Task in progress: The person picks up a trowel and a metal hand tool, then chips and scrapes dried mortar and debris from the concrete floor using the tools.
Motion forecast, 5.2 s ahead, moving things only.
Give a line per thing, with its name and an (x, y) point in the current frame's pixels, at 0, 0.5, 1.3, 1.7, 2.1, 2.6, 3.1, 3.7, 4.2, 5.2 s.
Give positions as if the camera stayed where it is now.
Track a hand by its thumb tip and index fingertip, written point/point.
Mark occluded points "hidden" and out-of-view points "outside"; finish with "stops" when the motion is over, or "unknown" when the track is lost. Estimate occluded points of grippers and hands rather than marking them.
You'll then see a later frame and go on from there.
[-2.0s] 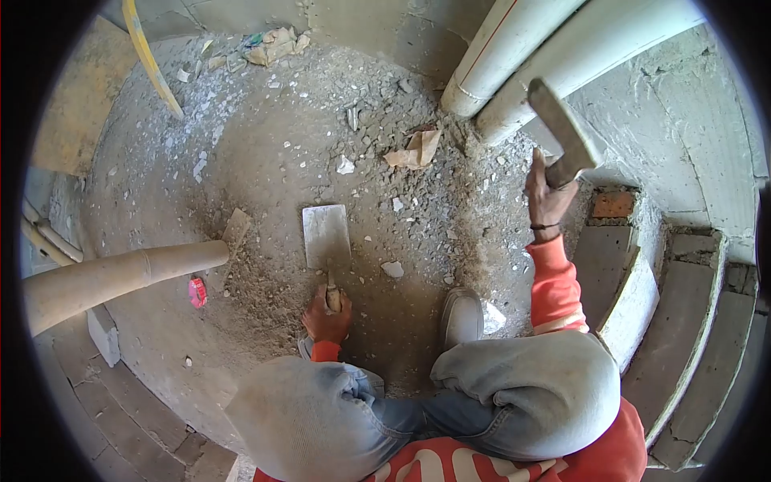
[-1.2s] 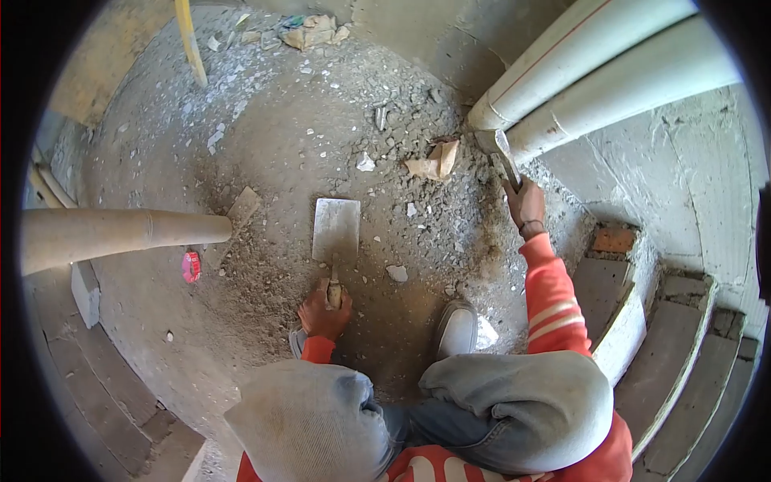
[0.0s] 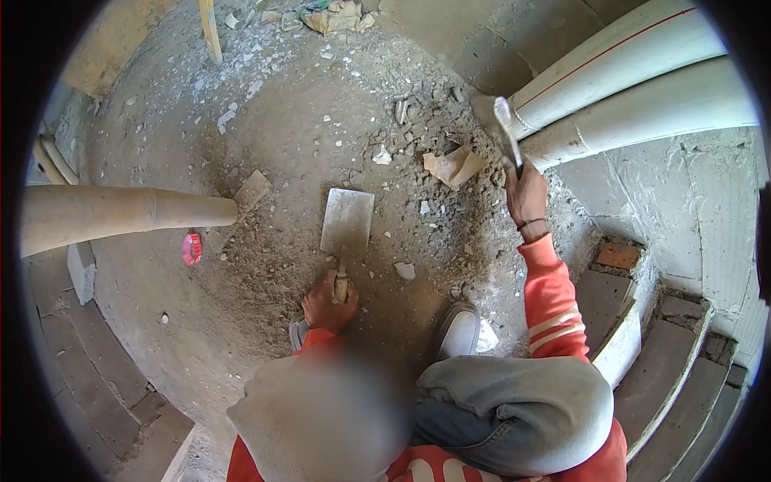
metal chipping hammer: (505, 131) (519, 124) (521, 159) (520, 165) (521, 173) (536, 186) (540, 182) (538, 176) (550, 185) (531, 183)
right hand: (502, 163)/(513, 167) (512, 155)/(517, 167) (524, 182)/(534, 185) (525, 185)/(535, 189) (525, 197)/(533, 204) (529, 214)/(534, 220) (534, 206)/(538, 214) (531, 205)/(531, 216) (532, 215)/(532, 224) (534, 209)/(543, 212)

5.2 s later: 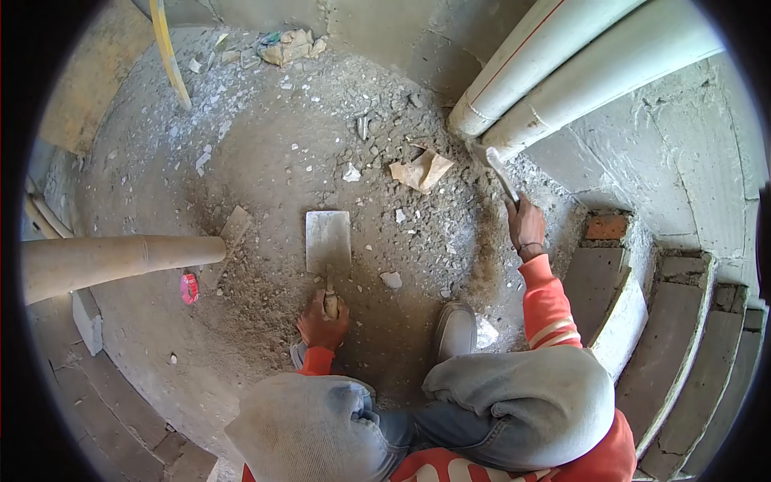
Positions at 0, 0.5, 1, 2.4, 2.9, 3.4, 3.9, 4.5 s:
metal chipping hammer: (500, 172) (503, 171) (479, 170) (473, 155) (449, 134) (430, 128) (438, 130) (466, 130)
right hand: (507, 198)/(517, 198) (500, 195)/(509, 198) (485, 201)/(494, 206) (487, 180)/(496, 177) (462, 167)/(472, 162) (448, 167)/(454, 161) (444, 162)/(452, 161) (458, 160)/(464, 168)

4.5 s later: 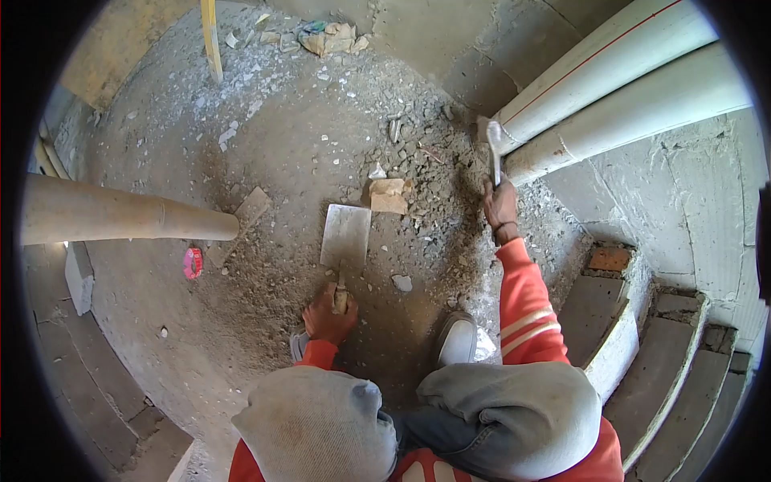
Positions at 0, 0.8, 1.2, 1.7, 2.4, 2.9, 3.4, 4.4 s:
metal chipping hammer: (494, 148) (487, 154) (491, 156) (491, 165) (509, 183) (528, 195) (508, 196) (514, 196)
right hand: (483, 176)/(487, 185) (481, 177)/(486, 196) (481, 180)/(488, 199) (495, 192)/(507, 198) (516, 205)/(528, 212) (507, 221)/(501, 237) (492, 217)/(488, 231) (498, 211)/(496, 230)

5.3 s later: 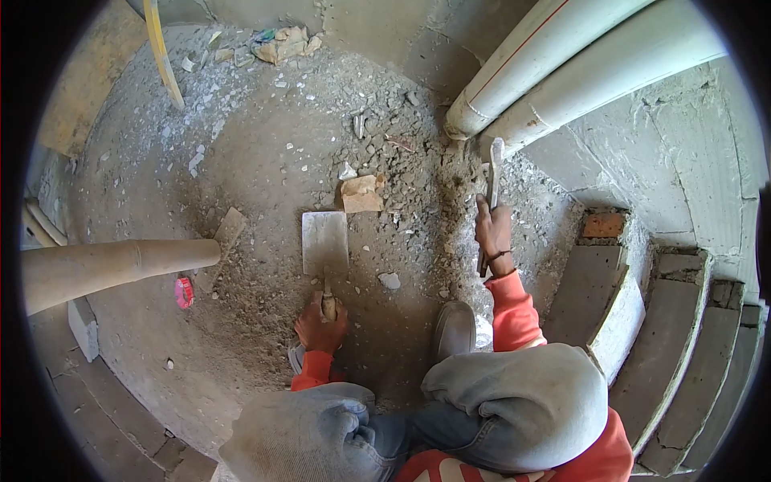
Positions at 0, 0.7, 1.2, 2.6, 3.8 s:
metal chipping hammer: (494, 171) (499, 167) (489, 169) (477, 181) (484, 187)
right hand: (478, 195)/(479, 209) (496, 196)/(503, 202) (496, 192)/(508, 197) (498, 214)/(504, 211) (502, 219)/(507, 216)

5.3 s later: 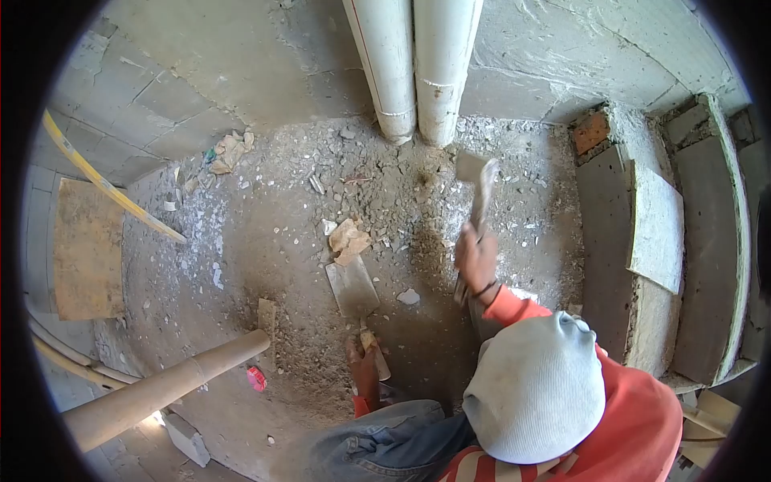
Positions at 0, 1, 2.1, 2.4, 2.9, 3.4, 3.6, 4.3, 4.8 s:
square-bladed trowel with wooden handle: (355, 298) (374, 279) (583, 159) (574, 151) (537, 152) (510, 151) (503, 150) stops
metal chipping hammer: (479, 188) (370, 291) (319, 327) (337, 332) (344, 329) stops
left hand: (373, 344)/(365, 334) (391, 314)/(403, 300) (333, 333)/(331, 335) (354, 344)/(343, 343) (363, 348)/(343, 343) (364, 347)/(343, 342) (366, 345)/(342, 340) (366, 341)/(347, 345) (365, 338)/(347, 343)
right hand: (466, 223)/(466, 241) (403, 323)/(411, 312) (570, 194)/(579, 187) (559, 178)/(568, 173) (525, 175)/(528, 176) (501, 190)/(504, 182) (493, 180)/(497, 170) stops

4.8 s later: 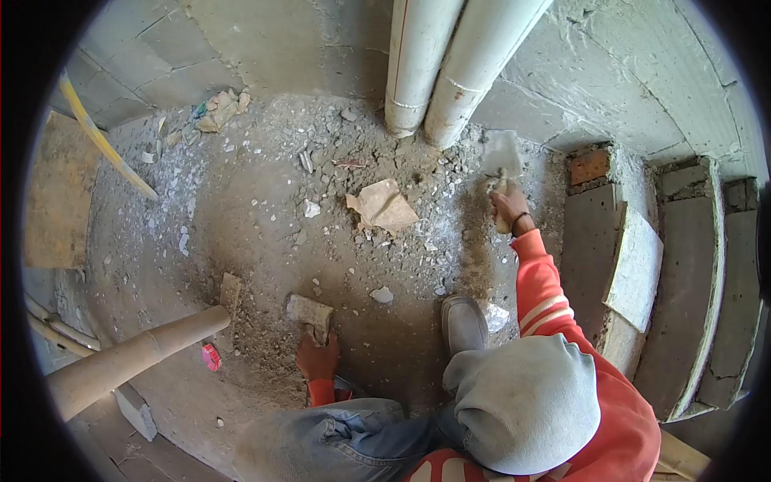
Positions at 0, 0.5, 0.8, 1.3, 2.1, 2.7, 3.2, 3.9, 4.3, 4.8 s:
square-bladed trowel with wooden handle: (502, 161) (497, 185) (435, 194) (499, 210) (504, 246) (402, 242) (378, 215) (430, 197) (423, 174) (408, 179)
right hand: (489, 193)/(495, 186) (480, 224)/(491, 214) (436, 248)/(444, 224) (488, 246)/(493, 241) (488, 287)/(495, 279) (420, 300)/(423, 276) (388, 272)/(390, 234) (418, 231)/(422, 218) (439, 230)/(445, 211) (454, 213)/(447, 193)

